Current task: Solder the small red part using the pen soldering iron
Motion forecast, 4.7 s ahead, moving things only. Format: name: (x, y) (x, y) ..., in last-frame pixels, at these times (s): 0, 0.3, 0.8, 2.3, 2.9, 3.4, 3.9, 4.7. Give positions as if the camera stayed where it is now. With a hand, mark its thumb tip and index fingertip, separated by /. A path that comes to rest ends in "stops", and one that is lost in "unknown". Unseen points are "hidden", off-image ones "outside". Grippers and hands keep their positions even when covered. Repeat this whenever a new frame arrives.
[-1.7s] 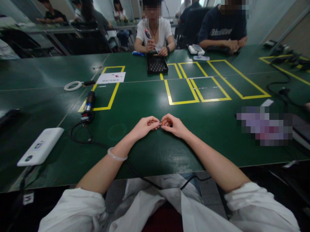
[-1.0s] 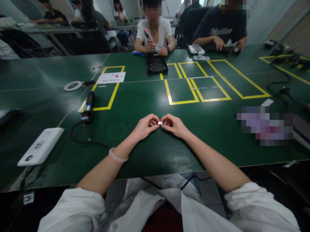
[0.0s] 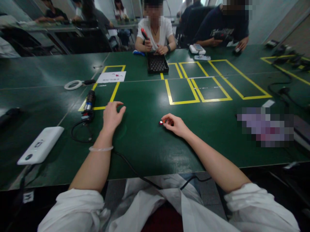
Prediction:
black and blue corded pen tool: (89, 105) (89, 105) (94, 103) (160, 112) (158, 110) (122, 102) (94, 103) (95, 104)
small red part with metal tip: (161, 122) (162, 121) (164, 118) (158, 124) (155, 123) hidden hidden (119, 107)
left hand: (125, 108)/(123, 105) (97, 115)/(83, 113) (105, 113)/(90, 110) (160, 128)/(157, 115) (158, 125)/(157, 112) (124, 112)/(118, 103) (99, 113)/(88, 107) (122, 109)/(121, 106)
right hand: (164, 125)/(162, 121) (163, 122)/(162, 120) (165, 117)/(164, 119) (161, 126)/(160, 126) (164, 124)/(162, 123) stops

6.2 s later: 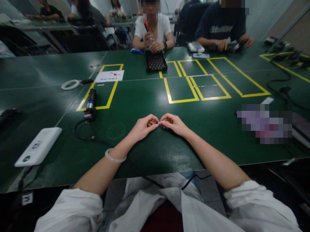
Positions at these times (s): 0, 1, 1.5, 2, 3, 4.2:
black and blue corded pen tool: (91, 104) (91, 104) (91, 104) (91, 104) (106, 102) (160, 110)
left hand: (159, 125)/(159, 123) (157, 125)/(158, 123) (160, 126)/(159, 123) (104, 106)/(96, 102) (116, 112)/(107, 108) (160, 126)/(157, 113)

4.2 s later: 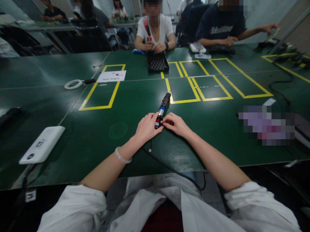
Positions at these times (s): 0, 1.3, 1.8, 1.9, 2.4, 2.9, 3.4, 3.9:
black and blue corded pen tool: (162, 110) (146, 103) (104, 99) (98, 101) (96, 101) stops
small red part with metal tip: (161, 122) hidden hidden hidden (97, 111) (95, 107) (157, 116) (163, 121)
left hand: (162, 126)/(159, 113) (145, 116)/(141, 105) (105, 111)/(97, 104) (101, 111)/(91, 105) (102, 113)/(94, 110) (98, 109)/(94, 109) (157, 119)/(158, 114) (163, 119)/(163, 120)

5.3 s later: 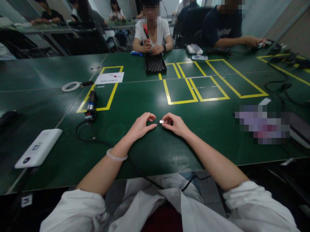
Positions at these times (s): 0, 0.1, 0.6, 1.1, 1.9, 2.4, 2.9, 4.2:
black and blue corded pen tool: (91, 106) (91, 106) (91, 105) (107, 105) (159, 112) (159, 112) (159, 110) (97, 103)
small red part with metal tip: (161, 122) (162, 122) (160, 122) (160, 122) (162, 122) (160, 122) (160, 122) (98, 113)
left hand: (157, 125)/(156, 119) (148, 119)/(146, 114) (100, 115)/(89, 114) (119, 115)/(109, 112) (160, 128)/(157, 114) (159, 128)/(157, 114) (160, 123)/(157, 111) (102, 115)/(93, 111)

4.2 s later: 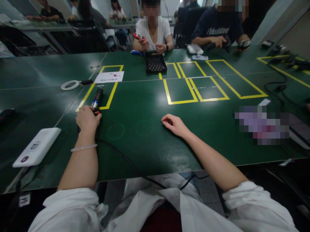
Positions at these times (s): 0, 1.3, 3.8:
small red part with metal tip: (97, 112) (162, 120) (165, 114)
left hand: (102, 114)/(93, 110) (162, 122)/(161, 121) unknown
right hand: (164, 123)/(162, 122) (162, 123)/(163, 119) (166, 116)/(166, 113)

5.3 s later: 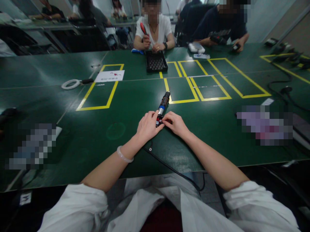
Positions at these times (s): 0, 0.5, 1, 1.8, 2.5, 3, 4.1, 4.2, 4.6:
black and blue corded pen tool: (162, 109) (157, 106) (115, 101) (93, 102) stops
left hand: (162, 124)/(160, 112) (156, 120)/(153, 108) (118, 112)/(112, 104) (97, 113)/(92, 113) (157, 118)/(156, 116) (159, 119)/(160, 122) (161, 125)/(160, 122) (161, 125)/(159, 122) (154, 119)/(154, 115)

